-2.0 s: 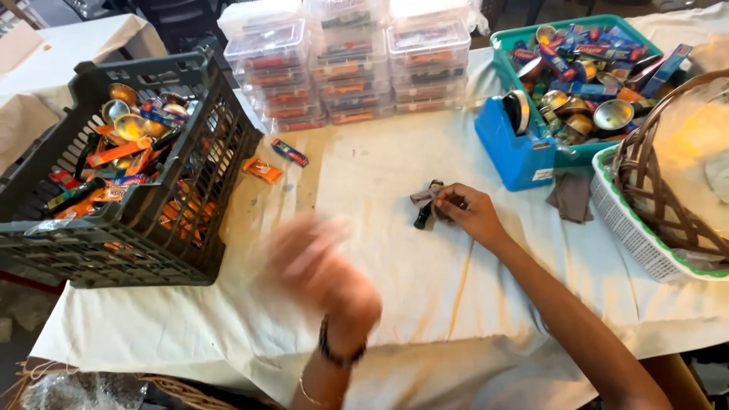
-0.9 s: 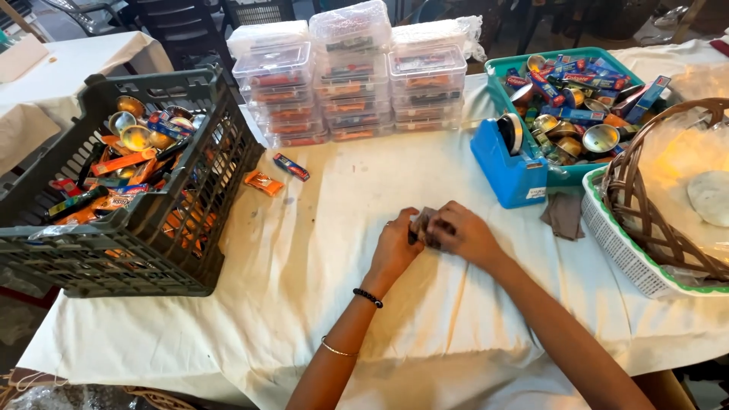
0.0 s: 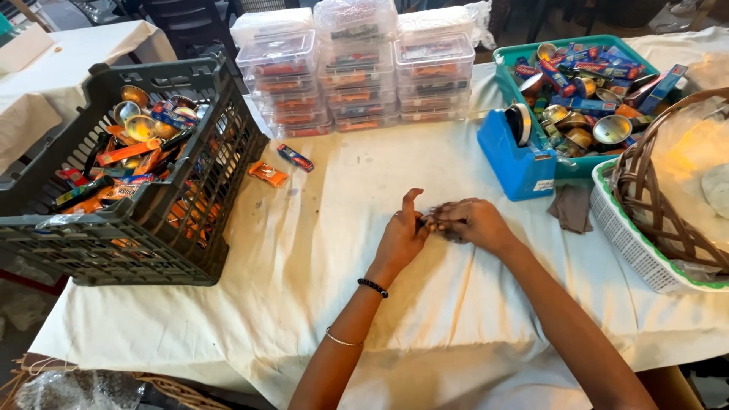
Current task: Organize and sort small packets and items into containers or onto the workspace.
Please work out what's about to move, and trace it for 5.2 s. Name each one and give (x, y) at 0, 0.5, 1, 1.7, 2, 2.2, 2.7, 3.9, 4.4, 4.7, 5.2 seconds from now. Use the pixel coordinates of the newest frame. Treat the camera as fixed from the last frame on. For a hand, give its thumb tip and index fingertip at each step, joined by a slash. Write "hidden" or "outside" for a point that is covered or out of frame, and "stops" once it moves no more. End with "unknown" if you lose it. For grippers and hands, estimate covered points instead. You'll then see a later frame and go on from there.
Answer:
small dark green tube: (423, 222) (419, 221) (417, 210) (415, 219) (416, 217) (431, 213) (437, 213) (429, 217) (421, 222) (433, 218) (417, 223)
small grey-brown cloth: (444, 227) (443, 229) (444, 222) (443, 220) (445, 216) (454, 205) (460, 196) (447, 205) (433, 212) (453, 202) (426, 216)
left hand: (431, 228)/(419, 190) (413, 210)/(404, 200) (408, 211)/(409, 200) (405, 201)/(394, 210) (415, 221)/(408, 216) (425, 221)/(421, 221) (435, 224)/(428, 216) (425, 234)/(425, 214) (429, 229)/(422, 217) (431, 227)/(425, 219) (425, 231)/(419, 197)
right hand: (443, 225)/(436, 217) (444, 226)/(433, 213) (444, 223)/(436, 207) (447, 224)/(438, 208) (452, 216)/(437, 202) (456, 204)/(452, 193) (462, 196)/(462, 182) (448, 210)/(448, 201) (439, 223)/(434, 213) (461, 205)/(458, 201) (439, 226)/(431, 220)

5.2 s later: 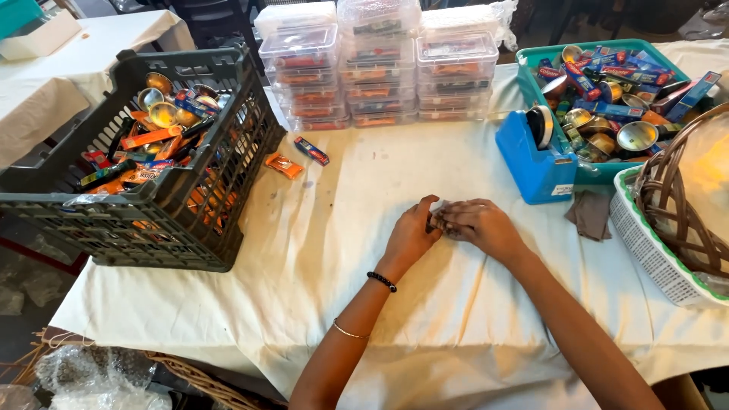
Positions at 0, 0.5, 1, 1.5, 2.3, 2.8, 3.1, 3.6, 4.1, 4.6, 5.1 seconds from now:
small dark green tube: (432, 223) (436, 223) (446, 220) (435, 224) (432, 224) (443, 217) (430, 223) (435, 216) (447, 213) stops
small grey-brown cloth: (442, 216) (454, 213) (471, 205) (447, 212) (444, 215) (468, 200) (443, 208) (445, 210) (469, 202) stops
left hand: (440, 232)/(436, 198) (445, 232)/(437, 199) (446, 232)/(439, 201) (444, 232)/(438, 197) (442, 232)/(438, 196) (442, 227)/(436, 194) (441, 228)/(435, 193) (437, 222)/(437, 198) (445, 224)/(430, 213) (444, 217)/(430, 221) (443, 217)/(430, 226)
right hand: (455, 228)/(446, 221) (467, 223)/(455, 213) (479, 207)/(473, 202) (466, 224)/(454, 210) (464, 228)/(445, 218) (468, 218)/(462, 205) (453, 229)/(441, 218) (468, 222)/(443, 212) (486, 210)/(470, 193) (486, 211)/(468, 193) (478, 214)/(461, 197)

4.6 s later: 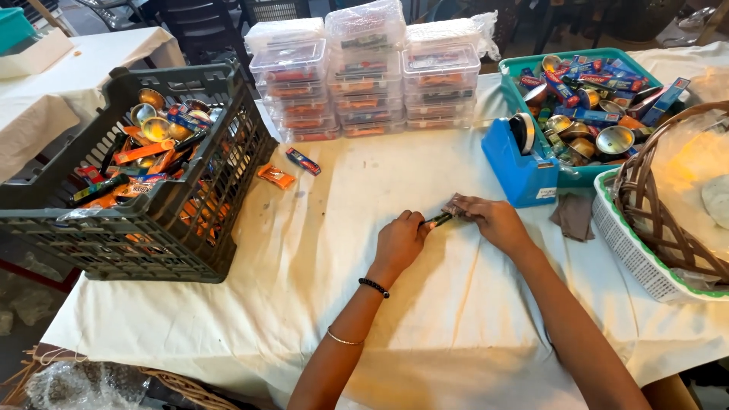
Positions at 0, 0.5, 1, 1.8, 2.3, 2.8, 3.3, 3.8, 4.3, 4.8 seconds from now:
small grey-brown cloth: (457, 207) (453, 207) (452, 207) (453, 206) (453, 206) (451, 206) (453, 206) (453, 206) (453, 207) (443, 217)
left hand: (433, 223)/(420, 228) (432, 223)/(420, 232) (433, 223)/(420, 232) (432, 224)/(420, 232) (432, 224)/(420, 231) (433, 224)/(421, 231) (433, 224)/(421, 231) (434, 225)/(421, 232) (432, 225)/(421, 232) (444, 241)/(428, 225)
right hand: (475, 217)/(456, 200) (466, 220)/(449, 204) (468, 219)/(451, 205) (467, 219)/(452, 205) (467, 219)/(452, 205) (468, 220)/(452, 206) (467, 219)/(452, 205) (464, 219)/(451, 205) (465, 219)/(450, 204) (452, 232)/(441, 224)

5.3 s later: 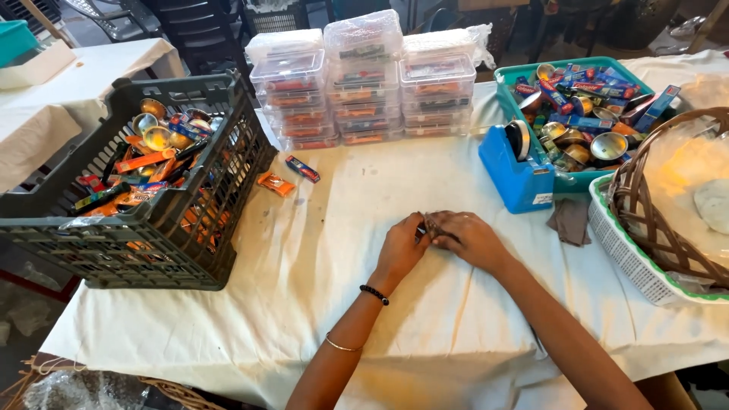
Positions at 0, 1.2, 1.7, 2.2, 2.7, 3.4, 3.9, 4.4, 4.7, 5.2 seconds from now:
small grey-brown cloth: (435, 225) (441, 221) (444, 224) stops
left hand: (429, 233)/(425, 222) (423, 225)/(423, 212) (425, 221)/(412, 241) (428, 228)/(418, 220) (431, 224)/(418, 217) (428, 223)/(411, 237) (432, 245)/(431, 221) (432, 232)/(424, 220) (433, 234)/(416, 233) (429, 233)/(419, 223)
right hand: (436, 242)/(434, 229) (448, 235)/(442, 219) (452, 233)/(447, 228) (452, 235)/(443, 218) (450, 233)/(442, 221) (453, 240)/(450, 231) (455, 238)/(444, 224) (458, 234)/(446, 219) stops

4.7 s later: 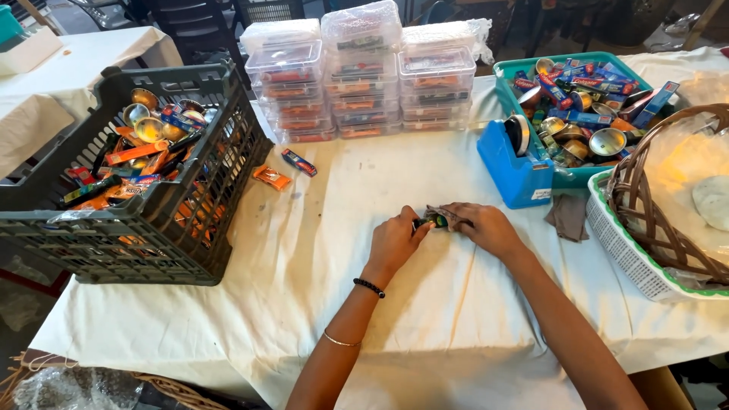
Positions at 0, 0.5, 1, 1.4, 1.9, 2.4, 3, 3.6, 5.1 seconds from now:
small grey-brown cloth: (445, 215) (446, 215) (444, 215) (446, 215) (445, 215) (446, 215) (446, 215) (447, 212) (428, 215)
left hand: (432, 225)/(414, 224) (428, 224)/(418, 214) (423, 214)/(409, 229) (426, 228)/(419, 212) (416, 218)/(414, 215) (418, 225)/(410, 215) (418, 224)/(408, 220) (411, 209)/(400, 226) (424, 220)/(425, 215)
right hand: (454, 228)/(446, 210) (455, 223)/(445, 211) (451, 225)/(445, 212) (458, 223)/(445, 211) (455, 228)/(445, 209) (453, 226)/(445, 211) (455, 226)/(445, 209) (455, 225)/(445, 207) (437, 229)/(431, 209)

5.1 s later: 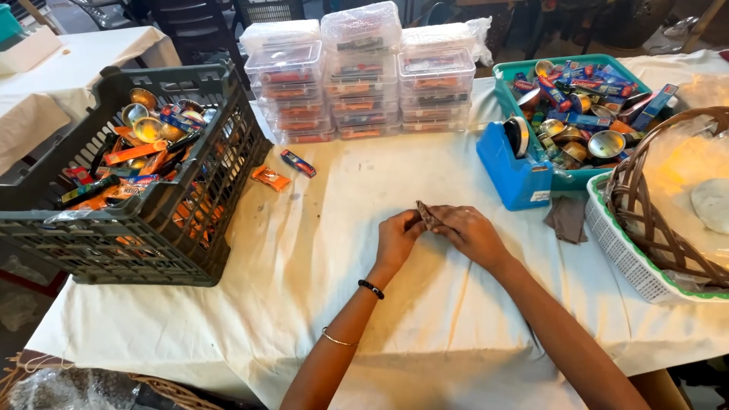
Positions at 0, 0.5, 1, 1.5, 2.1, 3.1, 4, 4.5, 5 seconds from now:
small dark green tube: (417, 223) (419, 221) (421, 222) (440, 229) (436, 224) (433, 221) (484, 173) (468, 177) (469, 175)
small grey-brown cloth: (427, 216) (434, 218) (433, 220) (452, 226) (451, 224) (446, 227) (490, 207) stops
left hand: (422, 221)/(423, 217) (431, 224)/(426, 212) (419, 228)/(423, 220) (437, 235)/(443, 226) (439, 232)/(438, 221) (423, 222)/(435, 215) (392, 219)/(385, 198) (395, 227)/(384, 203) (309, 182)/(287, 176)
right hand: (436, 231)/(430, 211) (439, 230)/(438, 217) (439, 232)/(434, 211) (446, 239)/(449, 222) (447, 233)/(447, 216) (438, 238)/(446, 224) (498, 188)/(478, 198) (489, 189)/(480, 183) (488, 188)/(482, 178)

